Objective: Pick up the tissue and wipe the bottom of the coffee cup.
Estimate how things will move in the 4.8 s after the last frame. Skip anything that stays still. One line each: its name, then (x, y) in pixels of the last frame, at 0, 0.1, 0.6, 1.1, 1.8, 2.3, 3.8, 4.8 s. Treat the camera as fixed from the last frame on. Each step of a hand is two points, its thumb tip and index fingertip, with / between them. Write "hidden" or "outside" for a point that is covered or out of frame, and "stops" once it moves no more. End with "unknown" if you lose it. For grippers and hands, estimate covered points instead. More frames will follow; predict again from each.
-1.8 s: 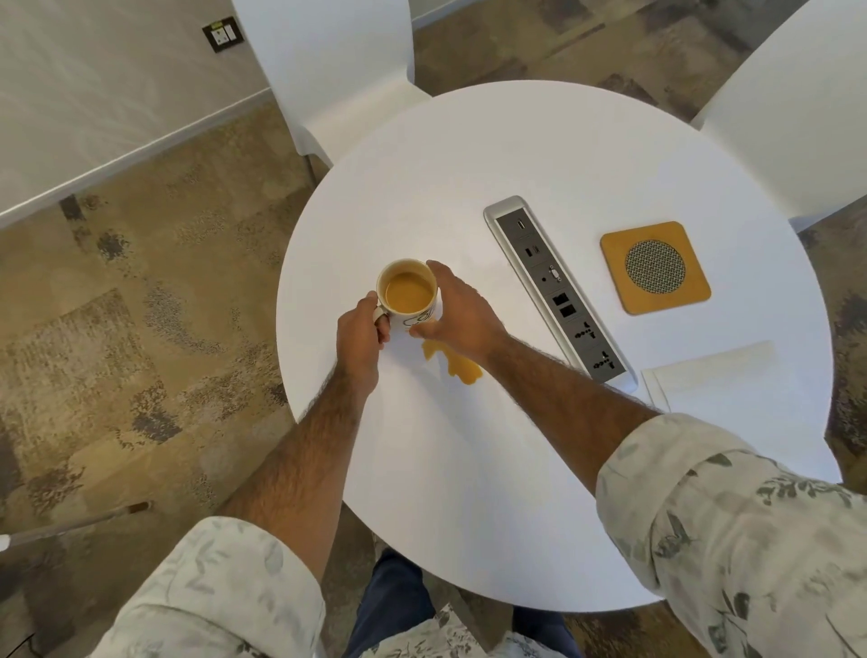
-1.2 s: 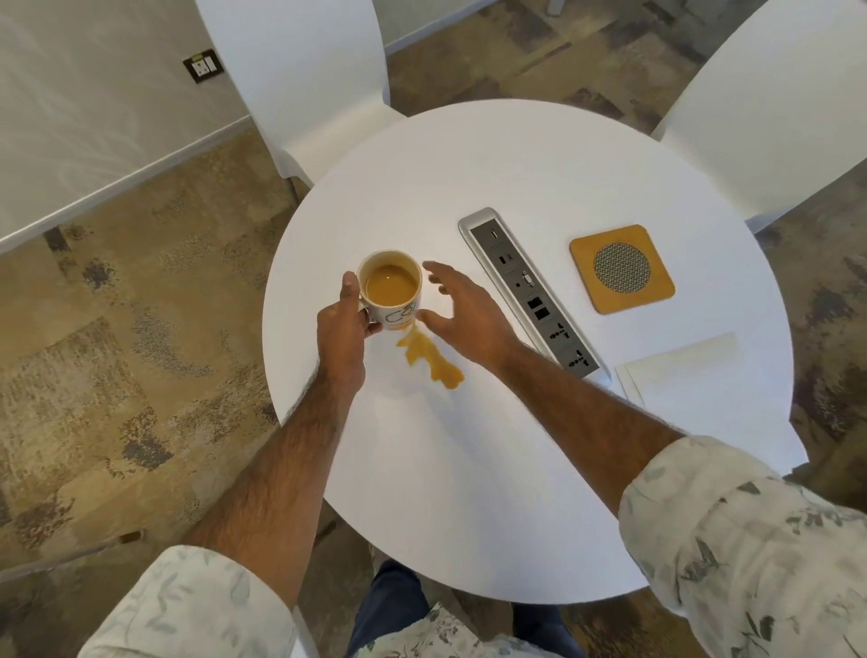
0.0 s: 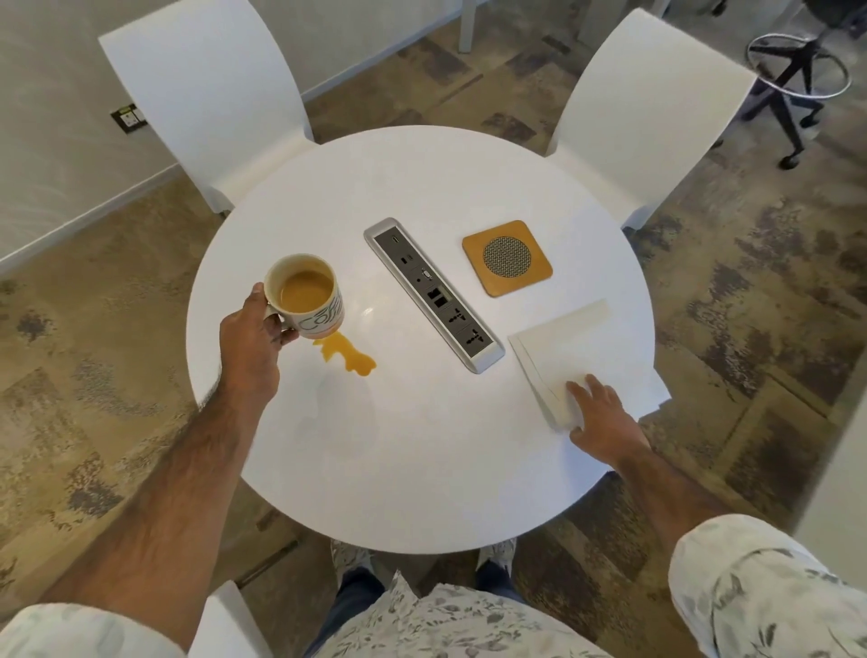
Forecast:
white coffee mug with black lettering and orange base: (306, 296) (307, 297) (304, 300) (316, 300) (371, 304) (369, 293) (349, 285) (355, 291)
white paper tissue: (589, 364) (590, 362) (584, 353) (481, 307) (412, 325) (370, 370) (474, 286) (400, 313)
left hand: (264, 287)/(285, 292) (266, 287)/(288, 293) (256, 288)/(281, 293) (264, 283)/(294, 293) (320, 267)/(353, 284) (318, 262)/(331, 289) (305, 262)/(320, 282) (312, 264)/(325, 284)
right hand: (573, 433)/(572, 385) (569, 433)/(573, 387) (596, 380)/(600, 380) (506, 255)/(478, 252) (372, 238)/(349, 248) (394, 239)/(349, 268) (504, 260)/(494, 260) (378, 216)/(337, 241)

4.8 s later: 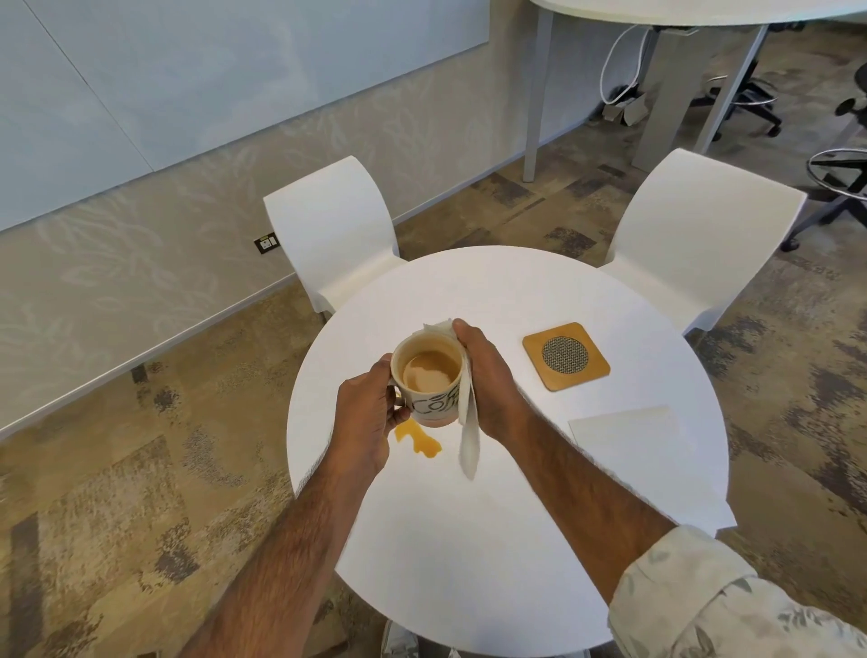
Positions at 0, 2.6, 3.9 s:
white coffee mug with black lettering and orange base: (431, 379) (417, 369) (411, 367)
white paper tissue: (465, 397) (443, 417) (396, 442)
left hand: (401, 358)/(410, 372) (383, 364)/(395, 374) (379, 364)/(390, 368)
right hand: (452, 324)/(420, 340) (466, 390)/(451, 387) (398, 416)/(393, 415)

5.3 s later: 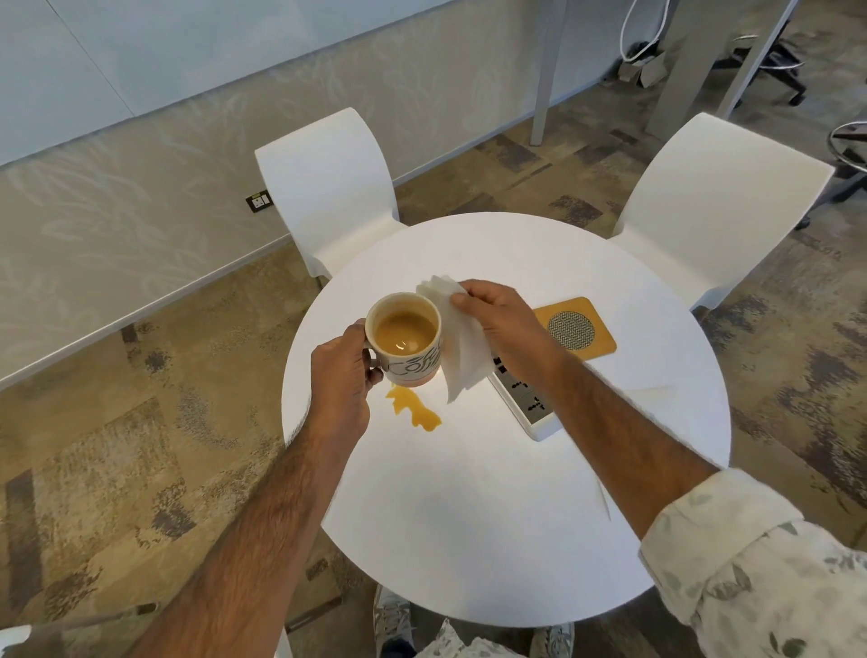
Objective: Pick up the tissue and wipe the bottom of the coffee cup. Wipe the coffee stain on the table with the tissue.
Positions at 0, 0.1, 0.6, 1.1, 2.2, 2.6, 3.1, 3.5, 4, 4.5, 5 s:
white coffee mug with black lettering and orange base: (405, 338) (400, 334) (372, 314) (366, 324) (368, 334) stops
white paper tissue: (458, 334) (452, 330) (402, 308) (389, 317) (418, 342) (400, 363) (409, 381) (407, 393) (412, 418) (423, 419) (446, 399)
left hand: (373, 328)/(384, 332) (368, 322)/(378, 328) (346, 309)/(349, 315) (346, 321)/(347, 327) (346, 327)/(346, 341) (323, 336)/(332, 348) (400, 403)/(399, 381) (400, 415)/(391, 388) (414, 449)/(400, 413) (427, 424)/(432, 413) (384, 434)/(367, 406)
right hand: (456, 299)/(442, 303) (436, 297)/(425, 303) (399, 299)/(389, 297) (393, 314)/(378, 312) (426, 362)/(416, 360) (403, 383)/(389, 375) (399, 413)/(388, 397) (416, 423)/(413, 393) (428, 454)/(424, 415) (424, 438)/(424, 403) (461, 422)/(438, 400)

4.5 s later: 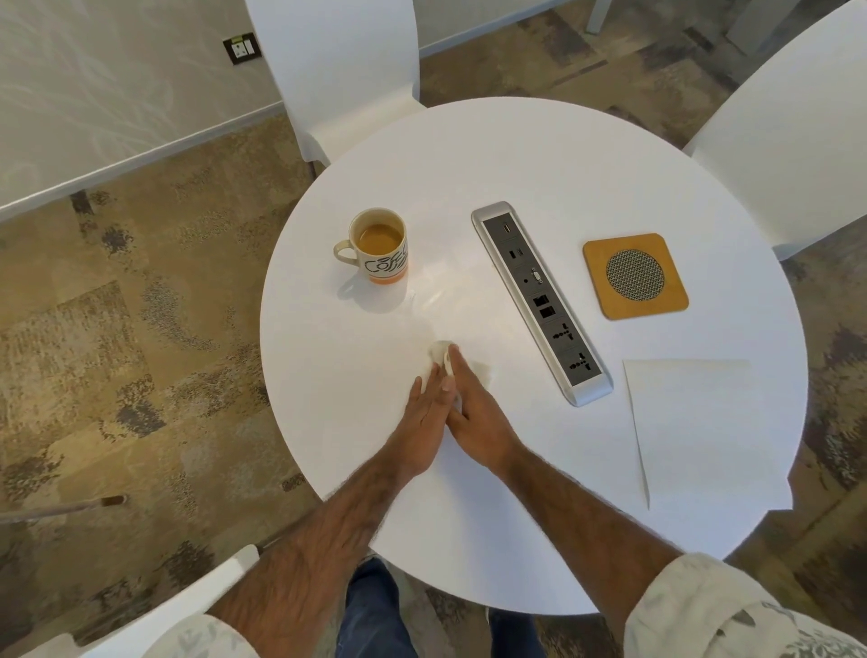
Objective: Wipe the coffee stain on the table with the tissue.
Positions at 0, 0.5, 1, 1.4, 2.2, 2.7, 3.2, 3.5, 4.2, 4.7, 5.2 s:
white paper tissue: (448, 369) (475, 344) (442, 393) (457, 401) (477, 397) (556, 499) (578, 514) stops
white paper tissue: (702, 431) (702, 431) (702, 431) (702, 431) (702, 431) (702, 431) (702, 431) (691, 427) (468, 398) (467, 397) (457, 341)
left hand: (453, 377)/(454, 358) (390, 375)/(371, 338) (384, 379)/(371, 338) (383, 380)/(370, 339) (384, 379)/(370, 339) (388, 382)/(372, 343) (401, 393)/(380, 355) (401, 391)/(379, 355) (395, 375)/(382, 338) (468, 407)/(465, 367) (463, 344)/(448, 307)
right hand: (443, 390)/(446, 346) (487, 373)/(460, 341) (439, 442)/(433, 394) (468, 423)/(462, 383) (492, 408)/(482, 388) (567, 484)/(567, 486) (660, 452)/(695, 425) (641, 437)/(671, 400) (463, 423)/(472, 382) (470, 417)/(493, 379) (458, 352)/(468, 312)

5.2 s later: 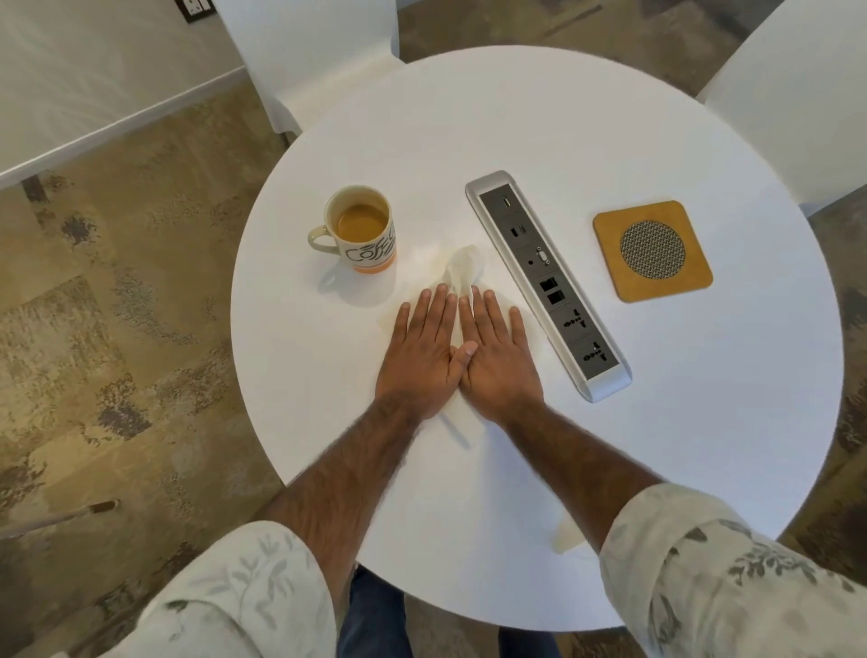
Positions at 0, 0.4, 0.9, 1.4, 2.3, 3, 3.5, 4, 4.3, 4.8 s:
white paper tissue: (457, 332) (399, 364) (439, 431) (462, 349) (460, 421) (424, 484) (614, 499) (607, 499) (546, 428) (441, 413)
left hand: (465, 340)/(446, 297) (406, 376)/(380, 333) (444, 448)/(420, 397) (471, 354)/(447, 309) (479, 439)/(444, 386) (433, 492)/(421, 428) (637, 567)/(607, 474) (628, 551)/(609, 484) (443, 439)/(412, 387) (377, 414)/(353, 371)
right hand: (459, 347)/(468, 301) (397, 383)/(399, 332) (434, 451)/(453, 398) (460, 360)/(473, 314) (469, 436)/(479, 387) (417, 484)/(430, 432) (612, 528)/(644, 468) (562, 506)/(600, 452) (514, 444)/(530, 398) (443, 446)/(422, 399)

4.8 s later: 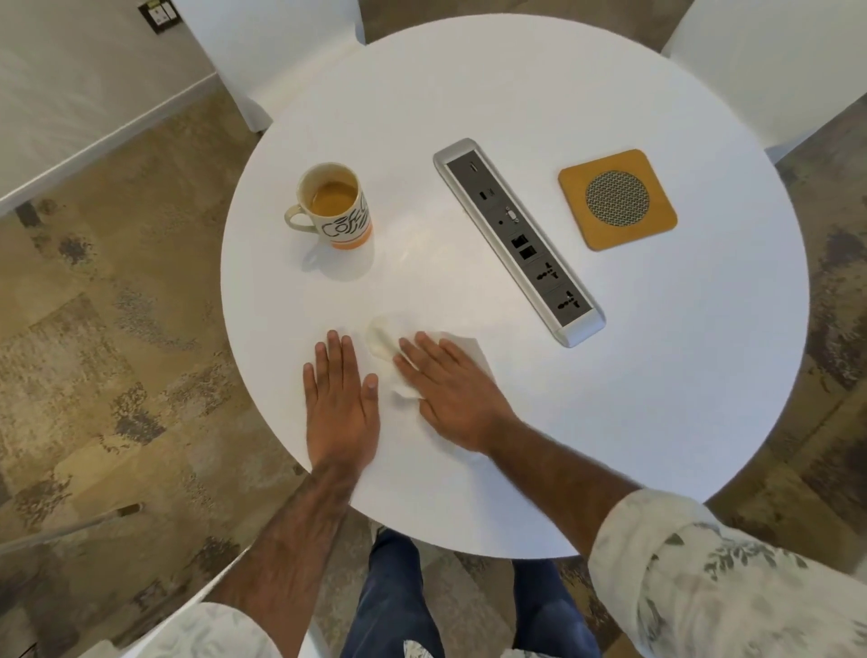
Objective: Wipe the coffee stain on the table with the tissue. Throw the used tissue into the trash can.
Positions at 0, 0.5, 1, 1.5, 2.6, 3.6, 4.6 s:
white paper tissue: (427, 373) (562, 434) (449, 425) (495, 369) (603, 383) (743, 475) (738, 451)
left hand: (365, 376)/(339, 340) (364, 384)/(338, 342) (358, 384)/(340, 340) (364, 385)/(339, 340) (616, 345)/(644, 367) (752, 480)/(743, 464) (689, 462)/(685, 449)
right hand: (431, 402)/(407, 360) (525, 447)/(540, 396) (464, 459)/(438, 411) (466, 394)/(468, 345) (621, 368)/(620, 353) (759, 494)/(765, 490) (721, 494)/(721, 484)

